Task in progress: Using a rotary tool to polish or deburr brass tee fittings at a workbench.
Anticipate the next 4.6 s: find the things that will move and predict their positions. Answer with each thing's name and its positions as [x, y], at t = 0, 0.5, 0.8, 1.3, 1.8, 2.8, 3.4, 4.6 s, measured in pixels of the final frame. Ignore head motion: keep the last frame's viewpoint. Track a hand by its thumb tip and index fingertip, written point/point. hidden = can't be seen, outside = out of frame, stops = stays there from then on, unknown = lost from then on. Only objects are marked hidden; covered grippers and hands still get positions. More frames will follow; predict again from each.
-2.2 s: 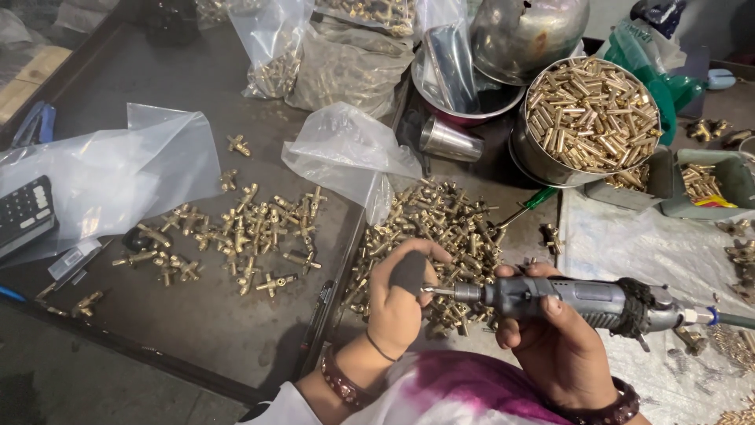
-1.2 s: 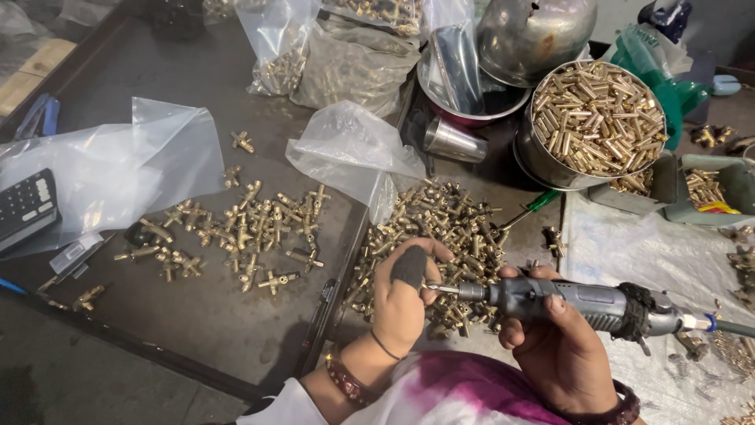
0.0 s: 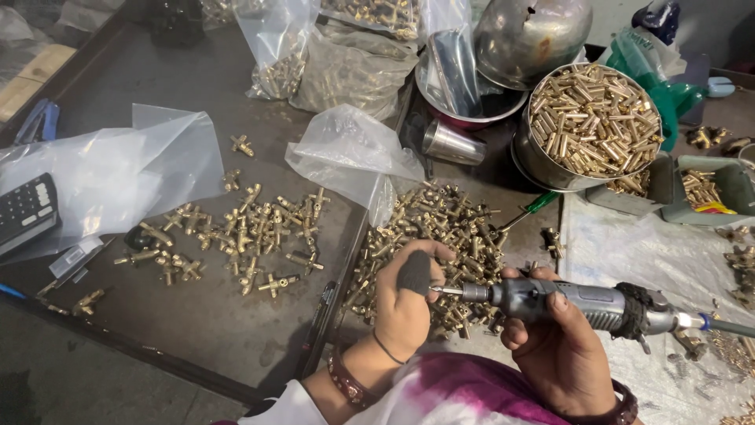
grey rotary tool: [574, 305] [579, 308] [580, 309] [583, 336] [580, 379] [590, 331] [569, 377] [547, 338]
left hand: [424, 261]/[442, 269] [425, 267]/[447, 259] [422, 272]/[446, 261] [430, 269]/[455, 263] [416, 238]/[439, 266] [412, 249]/[436, 256] [415, 262]/[439, 258] [418, 233]/[426, 228]
right hand: [558, 297]/[540, 276] [560, 303]/[541, 276] [560, 307]/[542, 276] [537, 347]/[534, 295] [506, 382]/[528, 336] [544, 339]/[541, 289] [493, 383]/[515, 332] [490, 343]/[504, 303]

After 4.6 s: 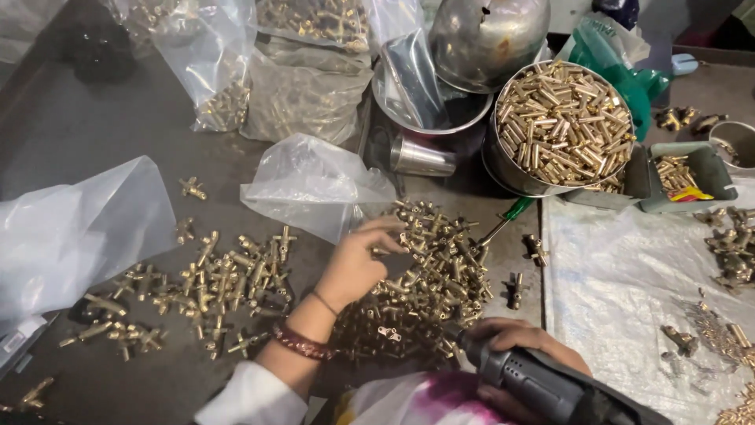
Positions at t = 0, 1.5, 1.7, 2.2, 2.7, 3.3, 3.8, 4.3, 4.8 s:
grey rotary tool: [543, 384] [565, 348] [560, 338] [564, 350] outside [539, 417] [557, 373] [570, 420] outside
brass tee fitting: hidden hidden hidden hidden hidden hidden [414, 309] [414, 330] [416, 337]
left hand: [395, 264]/[403, 258] [396, 326]/[420, 316] [400, 322]/[421, 312] [402, 324]/[422, 315] [361, 287]/[362, 257] [364, 280]/[371, 255] [411, 284]/[417, 300] [410, 286]/[436, 322] [417, 309]/[436, 329]
right hand: [483, 392]/[494, 348] [542, 354]/[523, 313] [544, 339]/[518, 306] [541, 359]/[515, 312] outside/[449, 413] outside/[477, 383] [495, 386]/[509, 333] outside/[513, 384] outside

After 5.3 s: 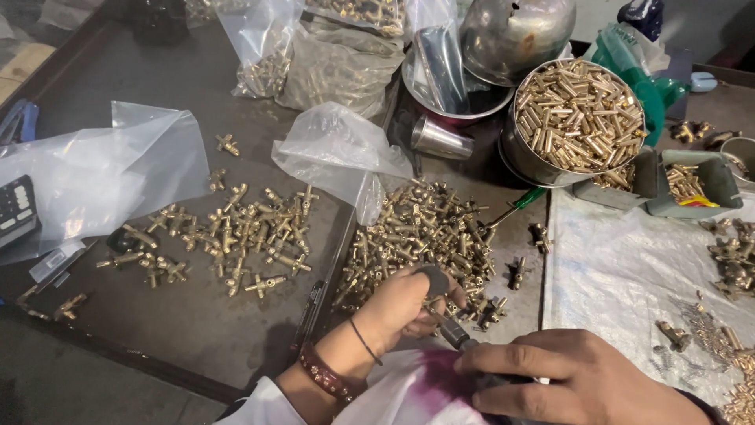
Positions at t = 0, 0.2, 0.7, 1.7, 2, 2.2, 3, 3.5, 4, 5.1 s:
grey rotary tool: [510, 387] [509, 388] [568, 386] [536, 406] [528, 410] [530, 408] [554, 316] [552, 333] [562, 380] [571, 382]
left hand: [447, 283]/[456, 304] [451, 287]/[460, 310] [426, 258]/[448, 288] [441, 277]/[442, 304] [443, 278]/[444, 307] [448, 291]/[456, 309] [546, 365]/[548, 279] [546, 348]/[559, 303] [421, 262]/[433, 285] [426, 263]/[445, 279]
right hand: [512, 424]/[485, 398] [521, 424]/[484, 389] [500, 394]/[525, 354] [532, 415]/[521, 385] [525, 421]/[503, 394] [524, 419]/[502, 395] [509, 352]/[497, 331] [482, 391]/[487, 350] [498, 378]/[513, 336] [501, 384]/[519, 338]

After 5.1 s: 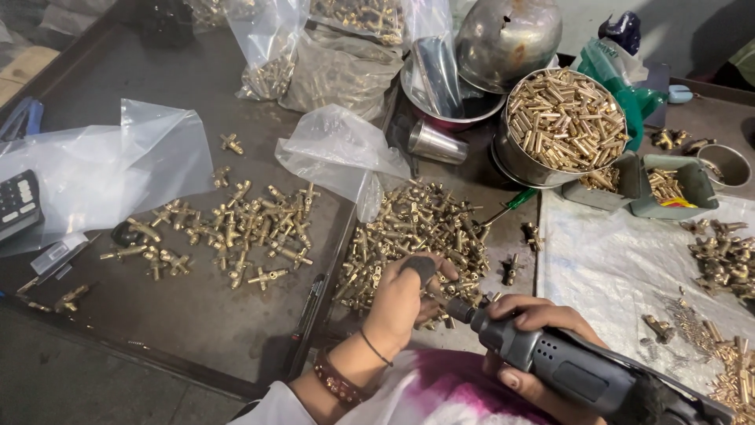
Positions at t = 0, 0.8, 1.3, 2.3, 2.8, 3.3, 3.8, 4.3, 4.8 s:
grey rotary tool: [572, 367] [542, 346] [557, 343] [558, 378] [552, 383] [550, 386] [537, 377] [532, 353] [568, 331]
brass tee fitting: [429, 290] [501, 337] [472, 322] [428, 298] [428, 299] [428, 304] hidden hidden hidden
left hand: [428, 258]/[447, 274] [525, 373]/[543, 314] [468, 295]/[486, 279] [435, 266]/[457, 284] [442, 271]/[457, 291] [438, 278]/[455, 295] [331, 227]/[318, 223] [407, 230]/[421, 211] [433, 254]/[442, 272]
right hand: [505, 373]/[521, 326] [491, 357]/[487, 316] [496, 347]/[506, 299] [497, 384]/[514, 341] [488, 391]/[511, 351] [487, 394]/[503, 347] [479, 386]/[492, 344] [483, 362]/[492, 322] [507, 334]/[521, 290]

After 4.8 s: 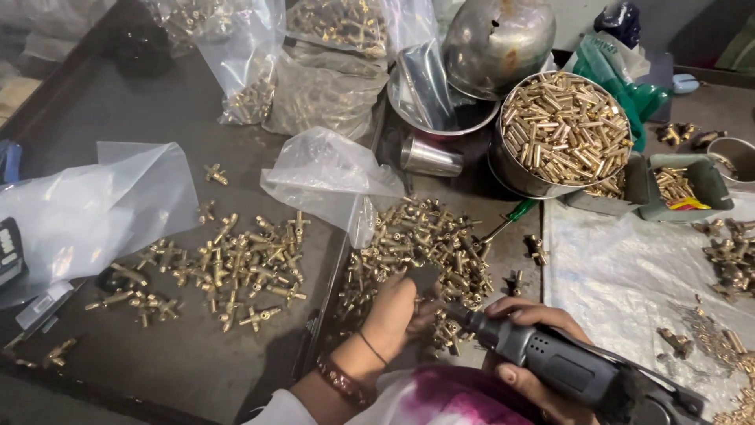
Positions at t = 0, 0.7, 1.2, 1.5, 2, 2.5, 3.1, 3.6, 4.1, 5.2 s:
grey rotary tool: [564, 364] outside outside outside [553, 419] [555, 411] [579, 395] [583, 407] [538, 406] [558, 385]
brass tee fitting: [425, 299] [415, 328] [416, 330] [419, 328] [417, 318] [421, 318] [418, 321] [419, 324] hidden hidden
left hand: [425, 276]/[435, 295] [422, 294]/[439, 319] [426, 304]/[439, 327] [424, 305]/[437, 321] [418, 284]/[432, 314] [427, 291]/[440, 313] [408, 291]/[434, 285] [404, 307]/[429, 286] [331, 264]/[335, 260] [402, 280]/[409, 301]
right hand: [501, 367]/[513, 320] outside/[500, 385] outside/[483, 405] outside/[483, 398] outside/[504, 385] [485, 420]/[505, 375] [505, 415]/[517, 359] [509, 407]/[524, 349] [475, 411]/[484, 366] [497, 394]/[508, 348]

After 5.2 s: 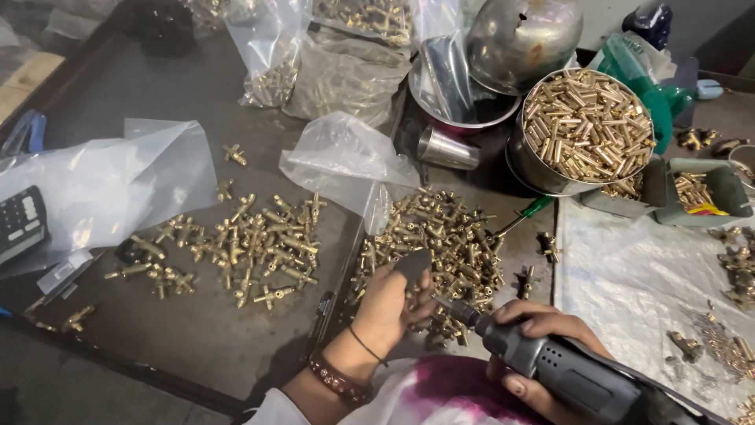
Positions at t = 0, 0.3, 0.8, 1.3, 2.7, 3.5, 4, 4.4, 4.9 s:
grey rotary tool: [572, 371] [562, 379] [574, 389] [586, 386] [586, 367] [581, 381] [585, 372] [577, 374] [558, 353]
brass tee fitting: hidden hidden hidden hidden [425, 287] [426, 300] [426, 300] [428, 308] hidden
left hand: [418, 265]/[424, 286] [421, 269]/[439, 292] [411, 268]/[433, 289] [408, 275]/[429, 278] [429, 268]/[432, 267] [425, 270]/[446, 288] [422, 275]/[444, 278] [420, 285]/[444, 284] [371, 269]/[375, 247]
right hand: [509, 377]/[523, 332] [501, 384]/[511, 339] [500, 393]/[515, 348] [511, 388]/[528, 336] [517, 367]/[538, 324] [510, 385]/[523, 336] [519, 382]/[531, 326] [510, 385]/[515, 331] [494, 357]/[507, 315]

